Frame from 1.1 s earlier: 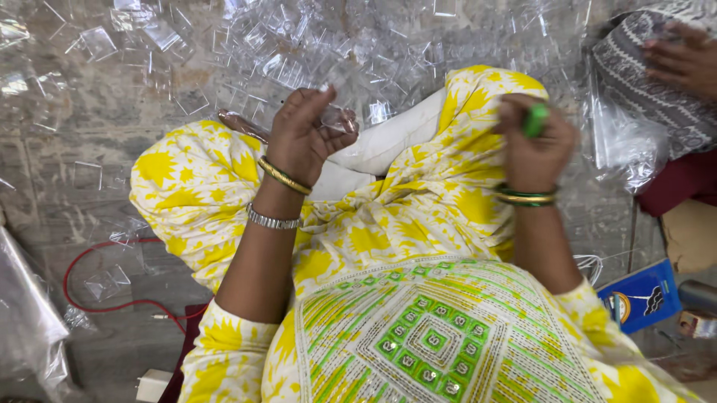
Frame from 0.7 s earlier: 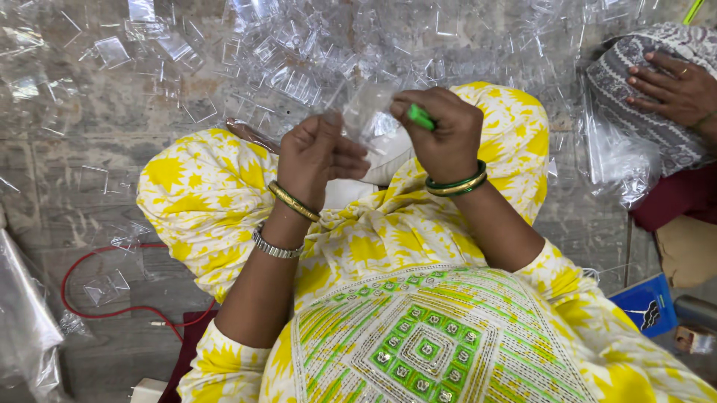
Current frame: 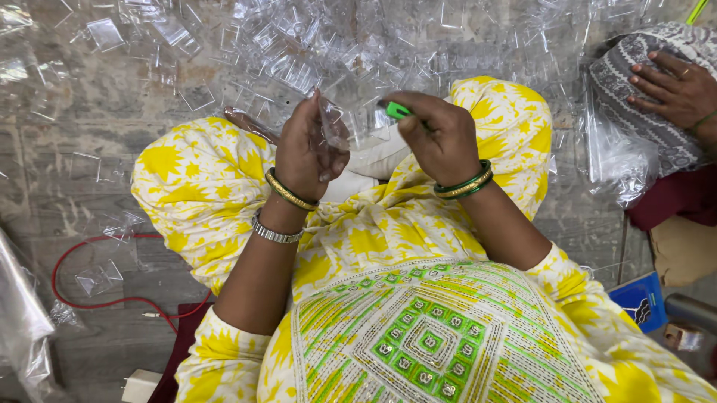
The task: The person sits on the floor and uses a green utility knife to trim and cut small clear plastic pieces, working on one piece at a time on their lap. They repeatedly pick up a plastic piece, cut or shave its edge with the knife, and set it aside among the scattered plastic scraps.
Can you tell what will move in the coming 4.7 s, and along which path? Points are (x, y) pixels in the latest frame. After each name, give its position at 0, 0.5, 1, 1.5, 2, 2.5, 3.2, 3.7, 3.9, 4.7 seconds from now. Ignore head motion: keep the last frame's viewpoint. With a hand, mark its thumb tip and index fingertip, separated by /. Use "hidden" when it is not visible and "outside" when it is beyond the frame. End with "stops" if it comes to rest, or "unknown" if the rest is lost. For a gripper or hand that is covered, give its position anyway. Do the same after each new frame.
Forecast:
green utility knife: (397, 110) (383, 129) (409, 139) (428, 109) (396, 99) (426, 141) (555, 172) (602, 162) (598, 98) (367, 86)
small clear plastic box: (342, 123) (336, 116) (351, 114) (371, 125) (353, 112) (380, 135) hidden hidden hidden hidden
left hand: (308, 94)/(332, 119) (300, 98)/(316, 114) (310, 106)/(317, 116) (339, 105)/(353, 120) (321, 100)/(337, 119) (334, 105)/(347, 121) (317, 132)/(292, 107) (318, 132)/(295, 102) (305, 118)/(284, 88) (297, 118)/(284, 94)
right hand: (396, 119)/(391, 103) (387, 127)/(389, 133) (416, 110)/(388, 147) (398, 105)/(399, 97) (405, 101)/(401, 117) (401, 148)/(411, 130) (548, 177)/(550, 173) (576, 158)/(582, 157) (561, 92)/(577, 83) (374, 90)/(376, 82)

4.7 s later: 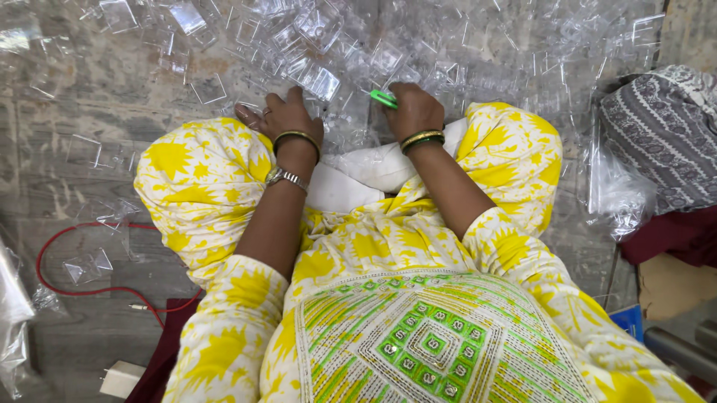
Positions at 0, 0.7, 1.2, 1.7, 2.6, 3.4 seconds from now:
green utility knife: (382, 98) (404, 132) (391, 171) (401, 149) (380, 150) (371, 152)
small clear plastic box: hidden (357, 128) (351, 143) (356, 132) (336, 176) (324, 155)
left hand: (309, 123)/(297, 97) (317, 112)/(341, 111) (326, 125)/(320, 132) (344, 134)/(340, 109) (313, 119)/(348, 153) (283, 95)/(332, 125)
right hand: (389, 103)/(392, 96) (365, 156)/(379, 95) (361, 173)/(385, 114) (366, 153)/(402, 98) (384, 149)/(391, 149) (373, 153)/(379, 148)

